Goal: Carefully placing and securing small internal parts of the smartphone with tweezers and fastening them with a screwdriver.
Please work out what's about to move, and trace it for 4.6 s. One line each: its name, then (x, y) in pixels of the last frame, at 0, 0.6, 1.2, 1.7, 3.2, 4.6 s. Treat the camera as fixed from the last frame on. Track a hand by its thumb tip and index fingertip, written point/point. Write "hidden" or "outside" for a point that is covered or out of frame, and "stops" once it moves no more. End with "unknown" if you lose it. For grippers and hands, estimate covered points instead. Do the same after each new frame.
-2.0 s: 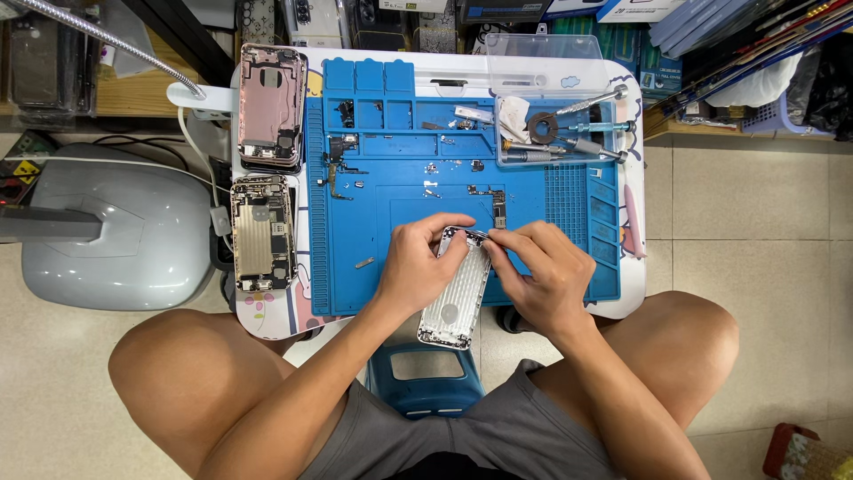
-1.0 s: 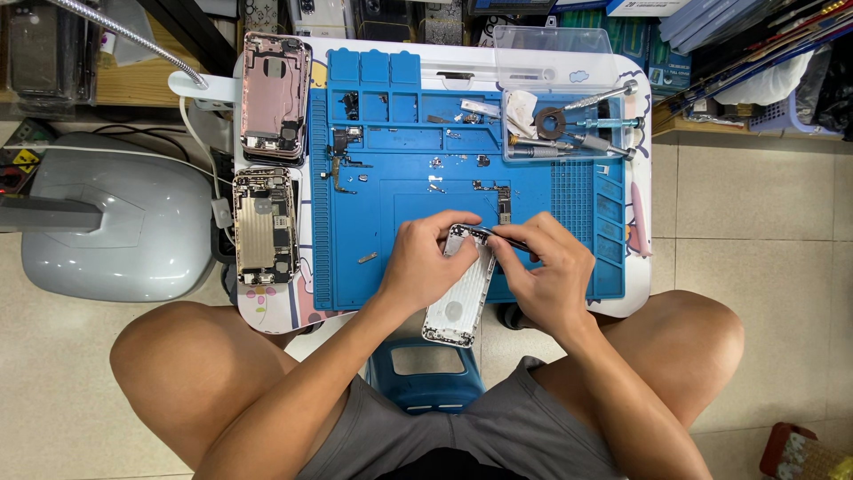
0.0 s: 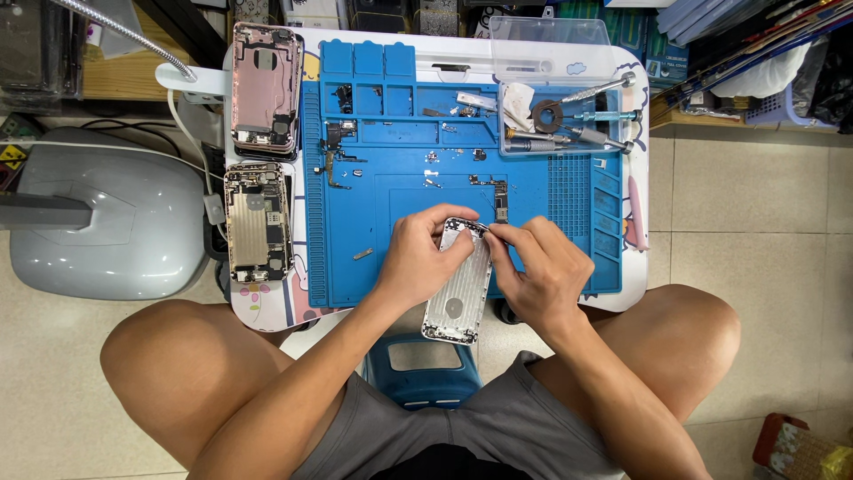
curved metal tweezers: (508, 239) (510, 236) (511, 237) (521, 245) (514, 235) (511, 261)
right hand: (494, 230)/(492, 231) (502, 228)/(496, 230) (501, 230)/(494, 230) (486, 237)/(494, 266) (482, 234)/(497, 262) (486, 249)/(495, 272)

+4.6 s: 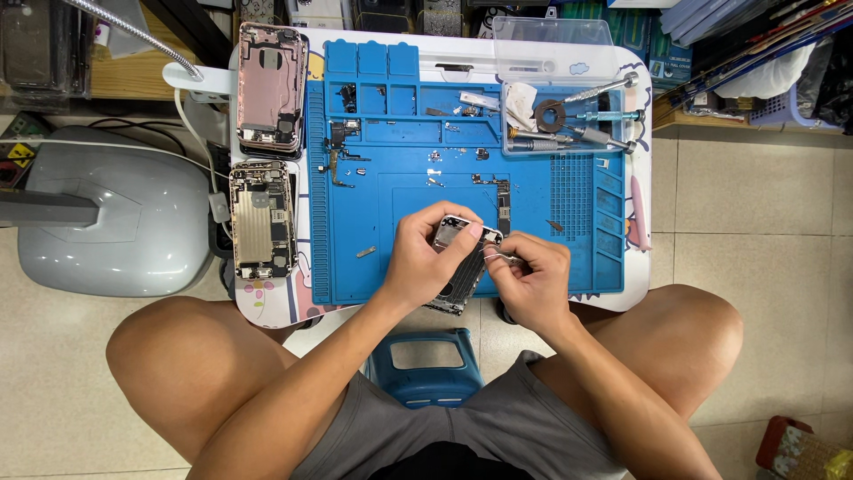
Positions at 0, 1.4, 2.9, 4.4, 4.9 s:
silver phone rear housing: (461, 265) (454, 263) (398, 252) (416, 258) (414, 257)
curved metal tweezers: (513, 260) (506, 233) (398, 127) (392, 135) (398, 131)
left hand: (478, 228)/(483, 228) (467, 230)/(466, 204) (392, 220)/(374, 190) (422, 228)/(414, 202) (420, 227)/(412, 201)
right hand: (489, 248)/(498, 270) (486, 227)/(487, 251) (397, 126)/(396, 126) (390, 133)/(390, 132) (395, 131)/(397, 130)

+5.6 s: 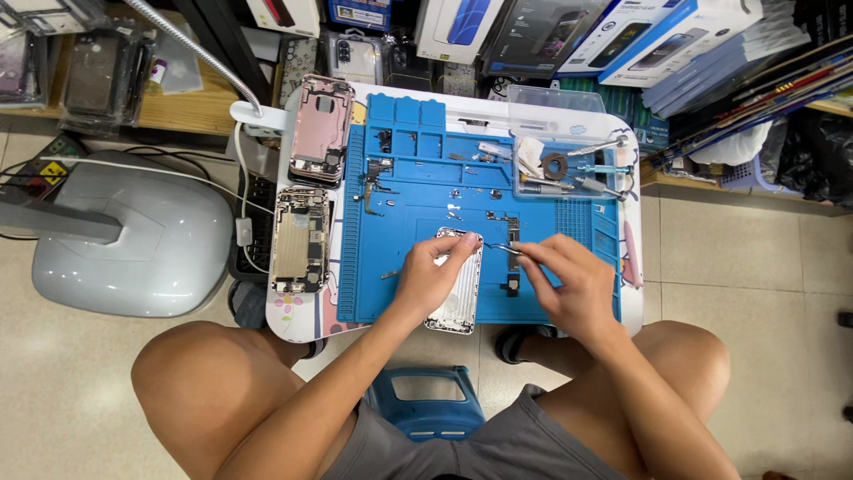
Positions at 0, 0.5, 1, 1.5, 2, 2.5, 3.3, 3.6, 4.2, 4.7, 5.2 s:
silver phone rear housing: (454, 280) (470, 283) (472, 285) (481, 280) (481, 281) (481, 283) (482, 290) (485, 288) (485, 294) stops
curved metal tweezers: (520, 252) (525, 263) (525, 265) (530, 262) (525, 264) (525, 264) (563, 256) (548, 259) (537, 263) stops
left hand: (477, 235)/(483, 246) (487, 245)/(495, 254) (484, 246)/(494, 257) (491, 239)/(504, 250) (494, 241)/(505, 252) (496, 240)/(507, 253) (485, 269)/(501, 256) (489, 271)/(490, 233) (498, 274)/(507, 245) (486, 250)/(500, 249) (488, 252)/(502, 251)
right hand: (522, 254)/(514, 248) (519, 265)/(515, 260) (518, 268)/(515, 259) (528, 265)/(520, 255) (522, 266)/(520, 259) (520, 265)/(518, 260) (551, 251)/(545, 248) (542, 254)/(534, 249) (527, 256)/(520, 257) stops

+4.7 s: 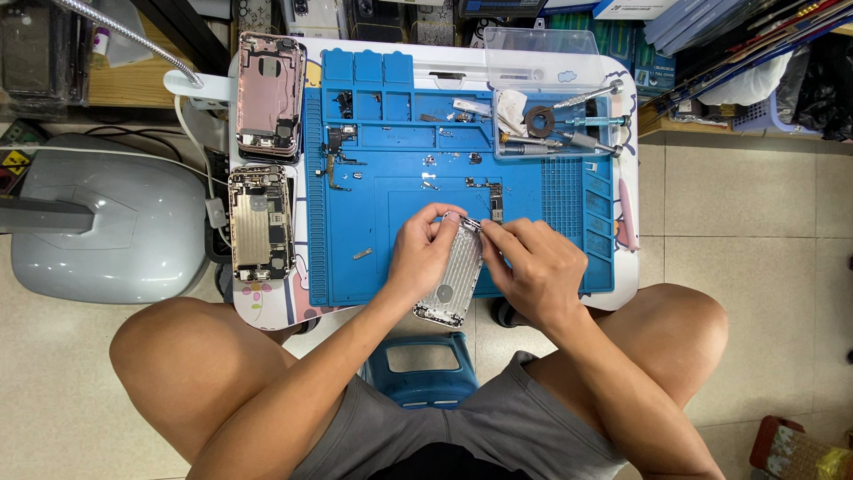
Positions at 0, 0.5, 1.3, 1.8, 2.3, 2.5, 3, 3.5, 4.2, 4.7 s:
left hand: (454, 220)/(469, 217) (456, 222)/(471, 220) (457, 227)/(473, 222) (457, 227)/(469, 226) (456, 226)/(467, 228) (455, 227)/(461, 236) (455, 230)/(473, 228) (457, 229)/(468, 222) stops

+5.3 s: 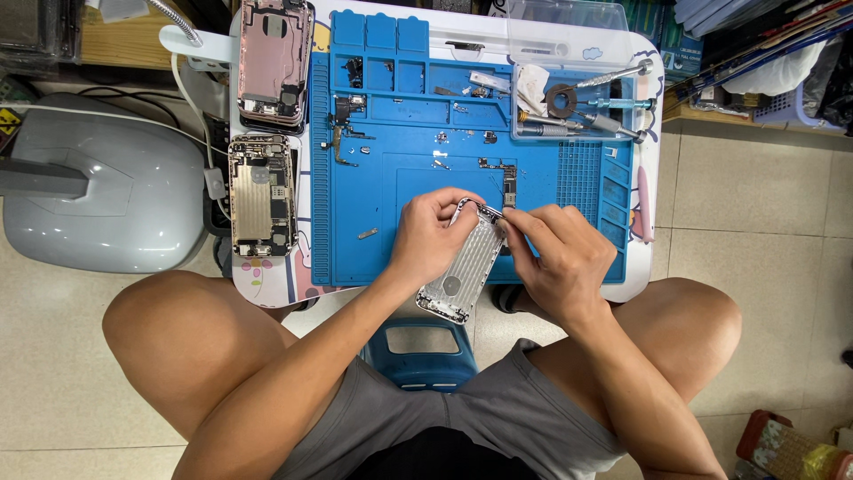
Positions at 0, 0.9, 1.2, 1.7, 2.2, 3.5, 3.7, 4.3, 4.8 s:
curved metal tweezers: (513, 220) (516, 221) (516, 222) (529, 217) (533, 223) (543, 220) (547, 221) (538, 222) (553, 207)
left hand: (469, 210)/(481, 206) (469, 212)/(484, 208) (469, 213)/(481, 210) (489, 227)/(491, 199) (488, 238)/(489, 201) (491, 241)/(490, 206) (490, 238)/(489, 203) (490, 237)/(489, 203) (483, 234)/(485, 201)
right hand: (512, 216)/(505, 213) (514, 216)/(506, 217) (510, 217)/(506, 217) (524, 211)/(518, 215) (522, 216)/(521, 218) (528, 212)/(526, 209) (532, 212)/(531, 209) (523, 216)/(525, 214) (554, 205)/(543, 199)

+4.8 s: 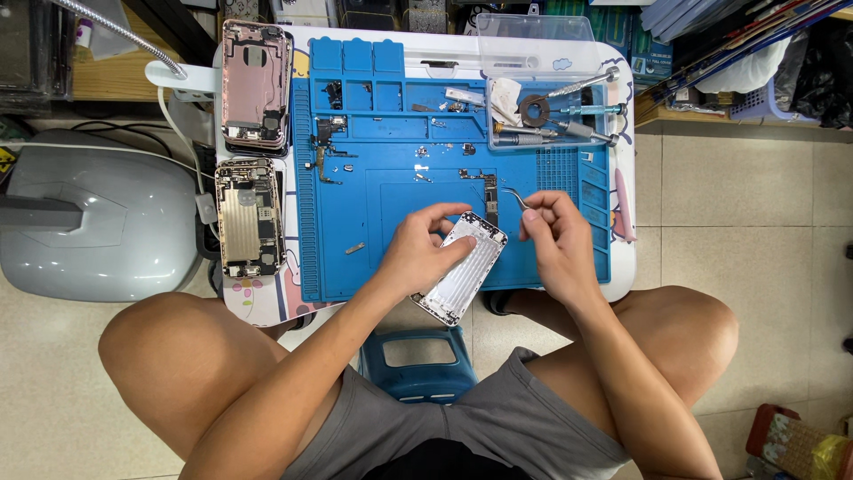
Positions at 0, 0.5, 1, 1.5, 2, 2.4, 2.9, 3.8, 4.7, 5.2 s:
silver phone rear housing: (460, 268) (455, 249) (440, 221) (422, 214) stops
curved metal tweezers: (530, 212) (525, 223) (519, 222) (559, 208) (549, 216) (550, 215) (514, 212) (502, 214) (503, 205) (526, 195)
left hand: (466, 242)/(466, 210) (463, 233)/(454, 187) (438, 246)/(450, 193) (423, 243)/(438, 199) (429, 240)/(429, 217) (427, 243)/(425, 221) (430, 241)/(429, 219) (432, 238)/(430, 218) (431, 241)/(427, 218) (425, 220)/(423, 204)
right hand: (531, 210)/(521, 205) (503, 225)/(501, 249) (497, 216)/(492, 227) (541, 203)/(533, 203) (526, 208)/(523, 211) (526, 208)/(524, 211) (505, 209)/(502, 208) (487, 207)/(487, 201) (487, 201)/(489, 200) (514, 194)/(513, 191)

